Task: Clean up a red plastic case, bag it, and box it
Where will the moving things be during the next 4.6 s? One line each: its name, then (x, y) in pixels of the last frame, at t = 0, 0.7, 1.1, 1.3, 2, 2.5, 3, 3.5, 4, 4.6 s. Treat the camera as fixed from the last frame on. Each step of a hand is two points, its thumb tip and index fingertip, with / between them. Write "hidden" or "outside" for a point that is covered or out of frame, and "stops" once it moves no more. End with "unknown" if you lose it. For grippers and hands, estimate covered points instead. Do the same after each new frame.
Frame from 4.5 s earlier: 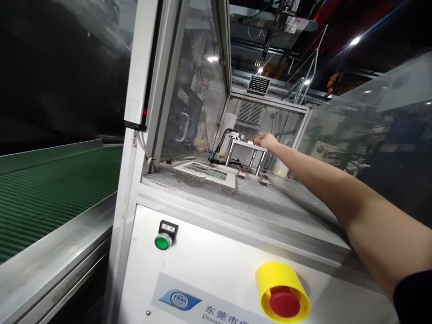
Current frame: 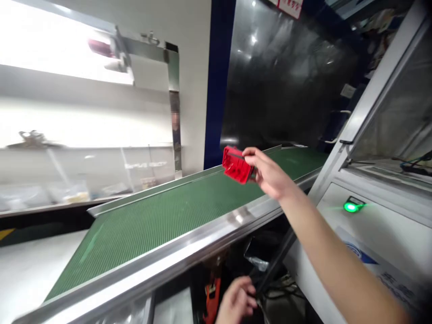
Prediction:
red plastic case with black trim: (238, 166) outside hidden hidden outside outside outside outside outside outside
right hand: (247, 160)/(243, 159) outside outside outside outside outside outside outside outside outside

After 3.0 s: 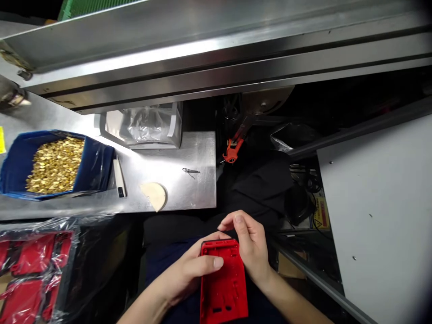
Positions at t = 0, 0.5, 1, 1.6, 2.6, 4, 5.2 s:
red plastic case with black trim: (223, 282) (223, 281) (197, 275) (192, 272) (194, 273) (197, 276) (201, 275)
small metal nail clipper: (191, 172) (191, 172) (191, 172) (200, 184) (190, 249) (189, 246) (187, 181)
left hand: (223, 264)/(232, 251) (224, 261)/(232, 251) (189, 241)/(211, 231) (168, 261)/(197, 228) (192, 279)/(201, 223) (186, 264)/(210, 231) (186, 264)/(204, 228)
right hand: (236, 217)/(225, 233) (251, 217)/(241, 231) (240, 198)/(232, 208) (199, 188)/(199, 185) (199, 254)/(195, 255) (205, 251)/(194, 243) (189, 186)/(188, 175)

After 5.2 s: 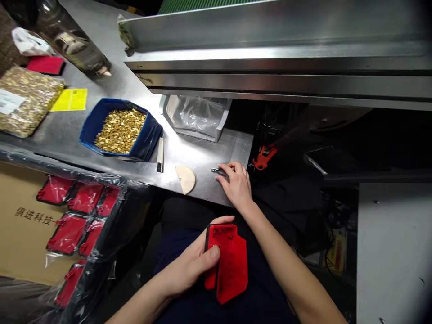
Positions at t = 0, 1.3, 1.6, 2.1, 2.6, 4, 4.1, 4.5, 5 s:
red plastic case with black trim: (227, 263) (234, 238) (234, 239) (235, 240) (236, 242) (231, 243) (229, 243) (235, 226) (223, 238)
left hand: (220, 247)/(230, 221) (230, 230)/(239, 219) (234, 227)/(242, 226) (236, 230)/(242, 223) (238, 231)/(244, 224) (234, 212)/(245, 211) (232, 207)/(244, 209) (247, 253)/(228, 195) (193, 202)/(215, 197)
right hand: (218, 177)/(220, 166) (236, 249)/(231, 253) (234, 245)/(231, 254) (235, 242)/(232, 249) (239, 240)/(241, 258) (236, 237)/(236, 251) (235, 237)/(236, 252) (252, 217)/(248, 228) (231, 218)/(224, 225)

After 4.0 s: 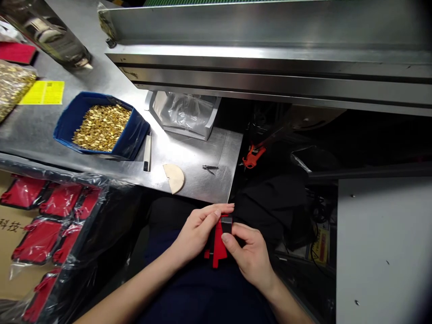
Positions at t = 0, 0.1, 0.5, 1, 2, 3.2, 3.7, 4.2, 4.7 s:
red plastic case with black trim: (219, 241) (218, 241) (224, 224) (211, 236) (150, 253) (186, 239) (186, 237) stops
beige half-round pad: (174, 177) (174, 177) (174, 177) (174, 177) (174, 177) (195, 245) (201, 231) (195, 240) (198, 227)
left hand: (222, 210)/(234, 208) (220, 205)/(232, 207) (234, 250)/(217, 193) (181, 201)/(204, 196) (132, 221)/(169, 208) (181, 210)/(196, 210) (183, 208)/(197, 210) stops
right hand: (224, 235)/(224, 249) (223, 235)/(225, 249) (240, 215)/(237, 226) (219, 216)/(213, 223) (160, 232)/(170, 255) (203, 249)/(204, 249) (201, 240)/(205, 238) stops

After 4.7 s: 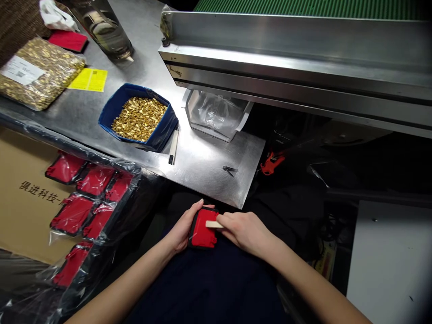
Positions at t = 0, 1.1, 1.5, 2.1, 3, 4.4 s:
beige half-round pad: (215, 224) (222, 233) (224, 237) (214, 226) (214, 234) (197, 168)
left hand: (204, 201)/(215, 207) (205, 201)/(215, 207) (205, 201)/(216, 207) (206, 201)/(216, 208) (208, 199)/(215, 209) (195, 206)/(212, 207)
right hand: (219, 234)/(223, 234) (224, 237)/(228, 237) (229, 242)/(232, 243) (220, 235)/(223, 233) (219, 235)/(221, 233) (269, 162)/(266, 156)

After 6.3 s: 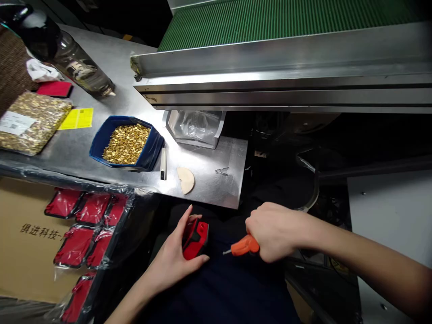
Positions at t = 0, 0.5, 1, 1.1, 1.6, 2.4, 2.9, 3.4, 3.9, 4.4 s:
red plastic case with black trim: (196, 239) (198, 230) (213, 233) (205, 229) (221, 202) (226, 188) stops
orange air blow gun: (246, 246) (248, 237) (252, 214) (253, 210) (253, 164) (259, 157) stops
clear plastic bag: hidden hidden hidden hidden hidden hidden hidden (200, 128) (203, 130) (256, 184)
left hand: (204, 255)/(194, 208) (186, 228)/(193, 203) (212, 252)/(222, 209) (205, 244)/(212, 209) (216, 191)/(215, 187) (207, 159)/(208, 159) (205, 123)/(200, 124) (203, 120)/(200, 122) (201, 132)/(202, 141) (251, 187)/(247, 177)

